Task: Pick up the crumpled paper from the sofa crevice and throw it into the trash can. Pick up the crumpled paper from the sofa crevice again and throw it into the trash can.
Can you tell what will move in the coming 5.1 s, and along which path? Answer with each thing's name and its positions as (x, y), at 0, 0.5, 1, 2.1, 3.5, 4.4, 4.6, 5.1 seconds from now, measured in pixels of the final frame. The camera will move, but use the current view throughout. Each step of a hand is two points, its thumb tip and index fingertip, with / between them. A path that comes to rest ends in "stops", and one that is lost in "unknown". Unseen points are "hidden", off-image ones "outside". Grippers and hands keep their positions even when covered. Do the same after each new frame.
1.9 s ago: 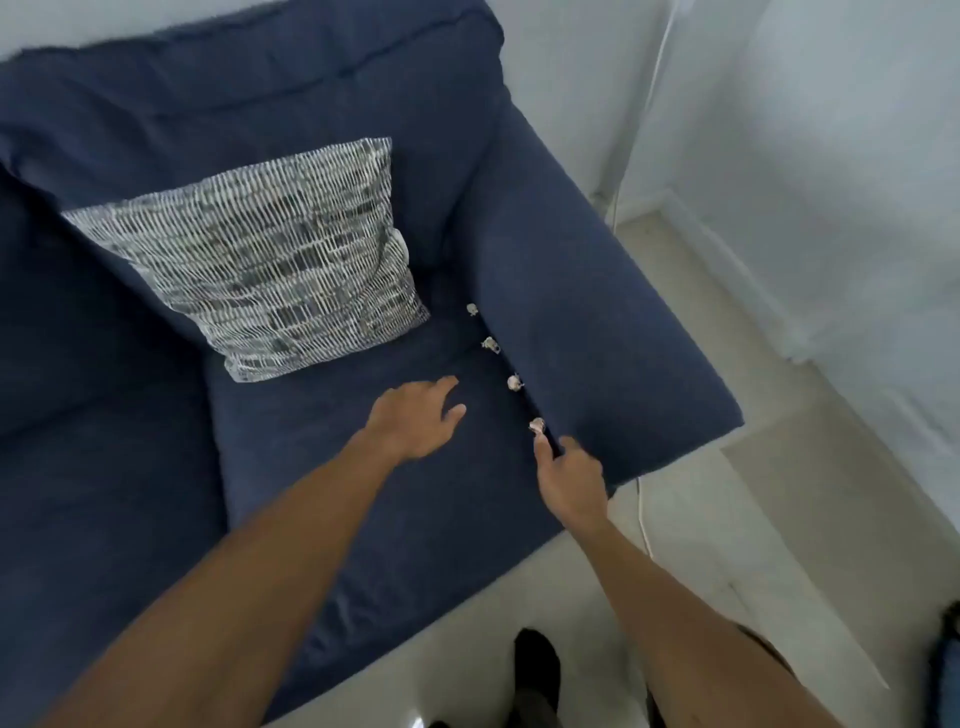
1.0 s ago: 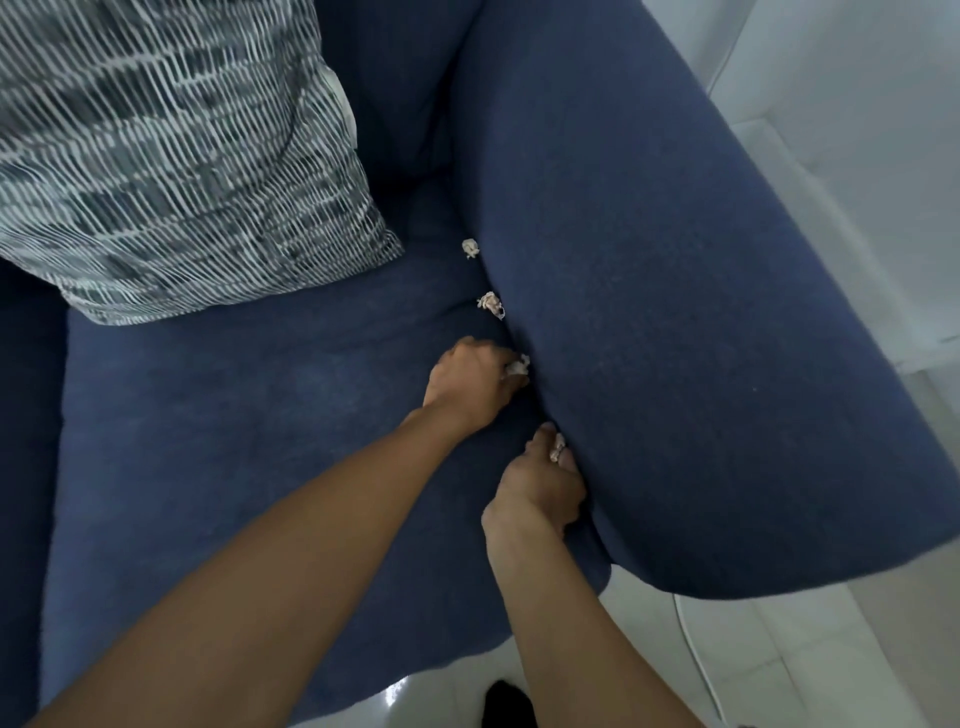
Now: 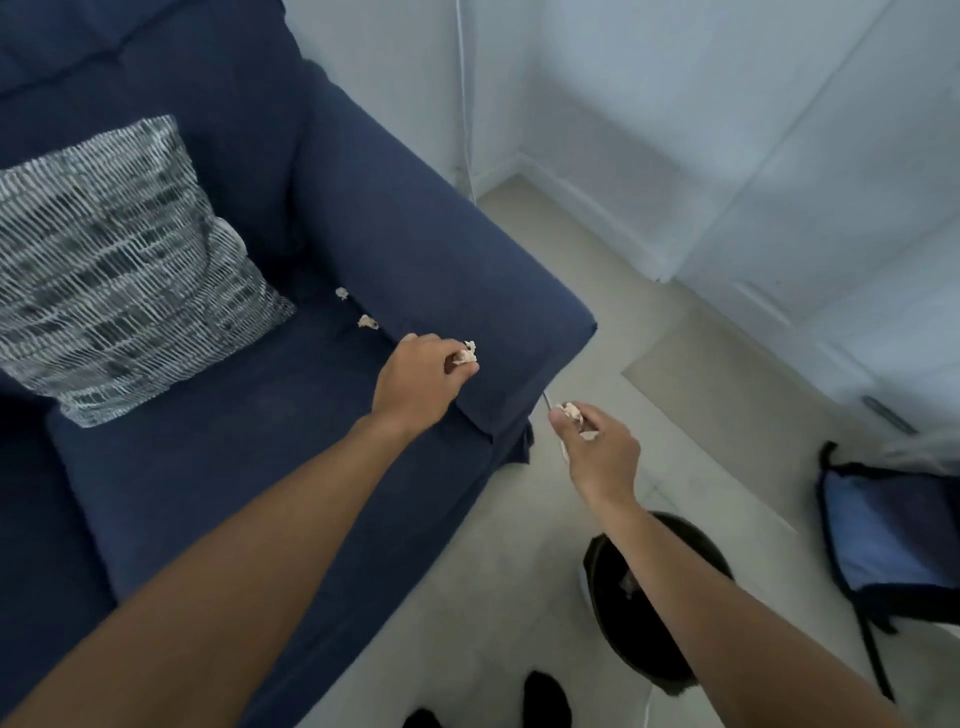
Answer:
crumpled paper ball: (573, 414) (714, 544) hidden hidden hidden hidden hidden hidden
crumpled paper ball: (465, 354) (647, 467) (690, 557) hidden hidden hidden hidden hidden
crumpled paper ball: (367, 321) (367, 321) (367, 321) (367, 321) (367, 321) (372, 321) (378, 327) (384, 335)
left hand: (473, 358)/(463, 363) (650, 471)/(644, 454) (685, 563)/(673, 554) (678, 533)/(651, 459) (230, 364)/(191, 318) (347, 294)/(341, 294) (350, 296)/(346, 301) (330, 298)/(331, 303)
right hand: (558, 409)/(559, 425) (706, 539)/(705, 533) (690, 648)/(752, 587) (705, 593)/(750, 503) (296, 385)/(336, 288) (360, 311)/(367, 325) (370, 314)/(366, 327) (376, 325)/(374, 331)

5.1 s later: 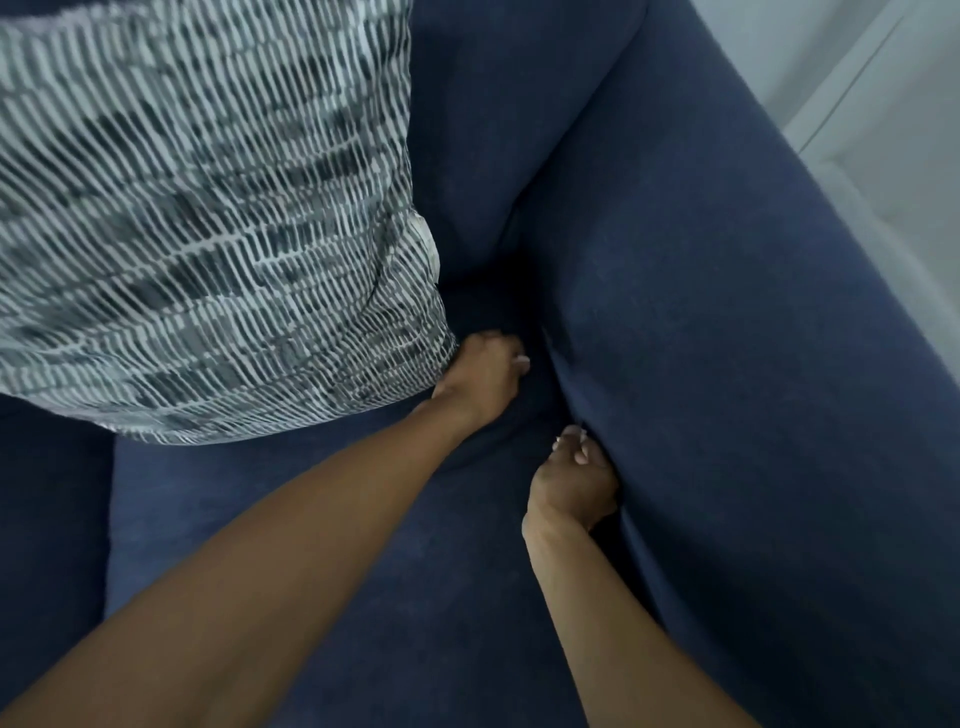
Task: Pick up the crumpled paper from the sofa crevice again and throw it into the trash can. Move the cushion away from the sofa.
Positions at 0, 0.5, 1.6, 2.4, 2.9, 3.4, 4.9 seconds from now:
crumpled paper ball: (579, 447) (642, 598) outside hidden hidden hidden hidden
crumpled paper ball: (522, 360) (515, 445) outside hidden hidden hidden hidden
left hand: (520, 358)/(516, 361) (520, 465)/(511, 470) outside outside outside outside outside
right hand: (576, 431)/(565, 431) (647, 605)/(618, 644) outside outside outside outside outside/(239, 336)

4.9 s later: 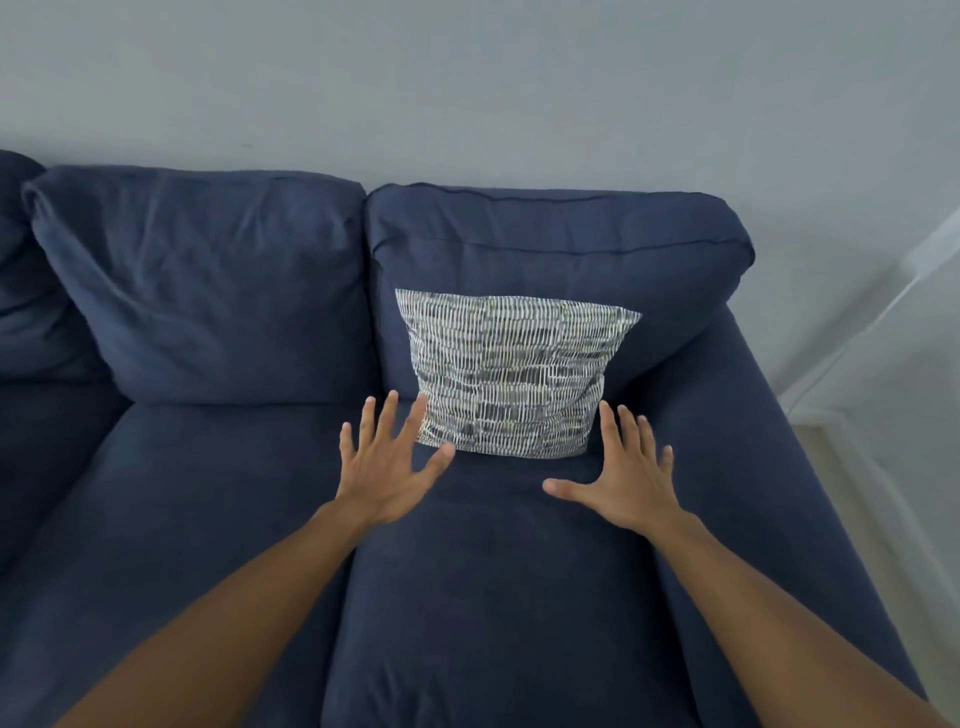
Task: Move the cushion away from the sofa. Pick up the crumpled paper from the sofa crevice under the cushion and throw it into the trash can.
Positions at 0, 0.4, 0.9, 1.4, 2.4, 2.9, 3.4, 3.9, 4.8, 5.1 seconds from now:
black and white patterned cushion: (510, 371) (510, 371) (506, 372) (502, 473) (493, 634) (488, 617) stops
left hand: (450, 445)/(420, 391) (471, 381)/(418, 348) (469, 380)/(419, 353) (461, 438)/(418, 413) (448, 579)/(397, 548) (481, 536)/(444, 483) (497, 460)/(465, 408) (495, 439)/(463, 411) (479, 403)/(473, 420) (472, 406)/(468, 421)
right hand: (544, 483)/(608, 399) (541, 409)/(602, 369) (541, 396)/(579, 374) (545, 460)/(589, 436) (564, 594)/(604, 579) (572, 540)/(610, 489) (561, 472)/(598, 416) (559, 444)/(592, 411) (542, 408)/(546, 418) (547, 410)/(549, 423)

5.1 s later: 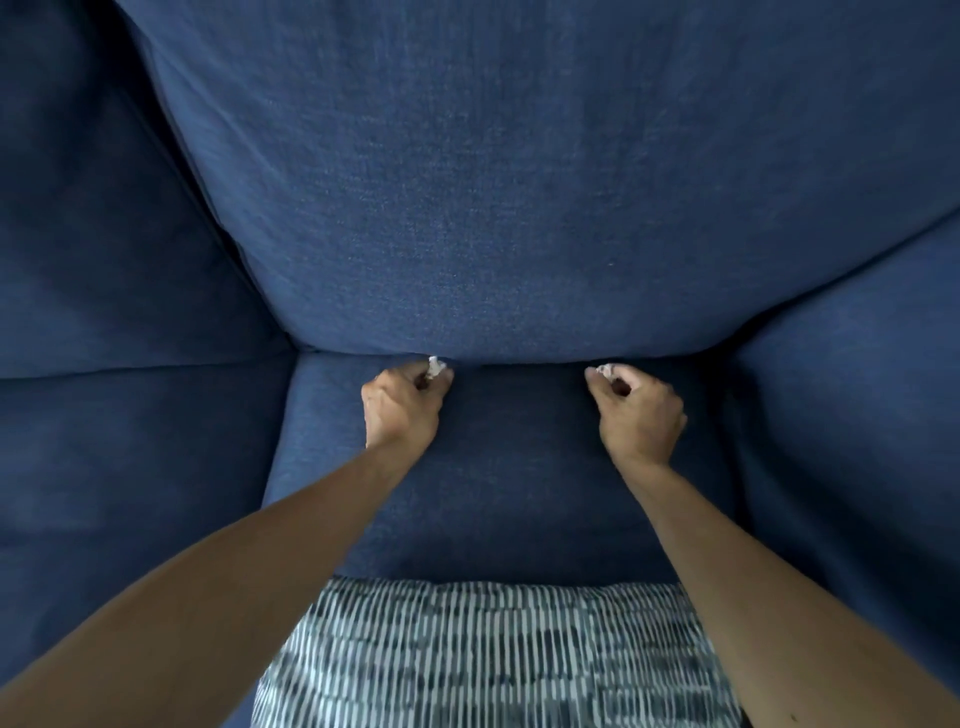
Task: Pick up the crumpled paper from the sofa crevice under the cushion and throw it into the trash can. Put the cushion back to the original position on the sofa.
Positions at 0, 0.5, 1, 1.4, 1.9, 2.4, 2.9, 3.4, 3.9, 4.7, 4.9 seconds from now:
crumpled paper ball: (435, 368) (488, 524) hidden hidden hidden hidden hidden hidden hidden hidden hidden
crumpled paper ball: (605, 371) (855, 536) hidden hidden hidden hidden hidden hidden hidden hidden hidden
left hand: (445, 364)/(437, 393) (508, 512)/(483, 549) unknown
right hand: (591, 367)/(594, 391) (821, 531)/(824, 577) unknown

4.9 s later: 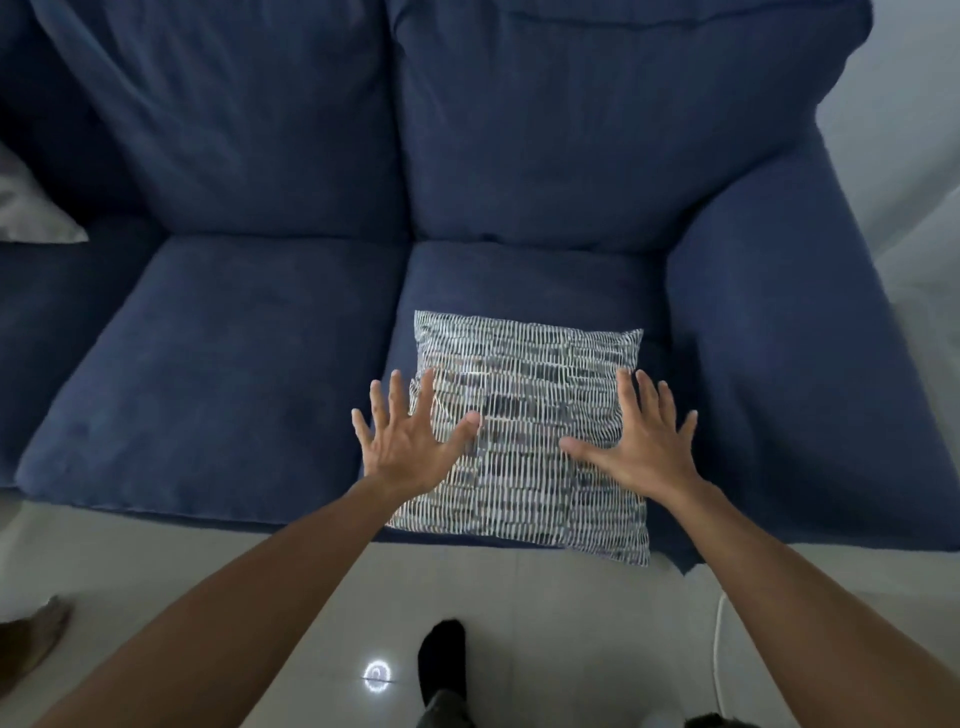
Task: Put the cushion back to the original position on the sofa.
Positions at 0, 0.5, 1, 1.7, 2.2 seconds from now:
black and white patterned cushion: (522, 435) (519, 437) (522, 424) (550, 198) (548, 206)
left hand: (474, 414)/(426, 367) (473, 395)/(425, 366) (464, 368)/(427, 341) (492, 173)/(447, 134) (495, 194)/(461, 164)
right hand: (563, 441)/(623, 364) (558, 417)/(624, 383) (558, 389)/(627, 352) (591, 196)/(665, 158) (578, 217)/(641, 182)

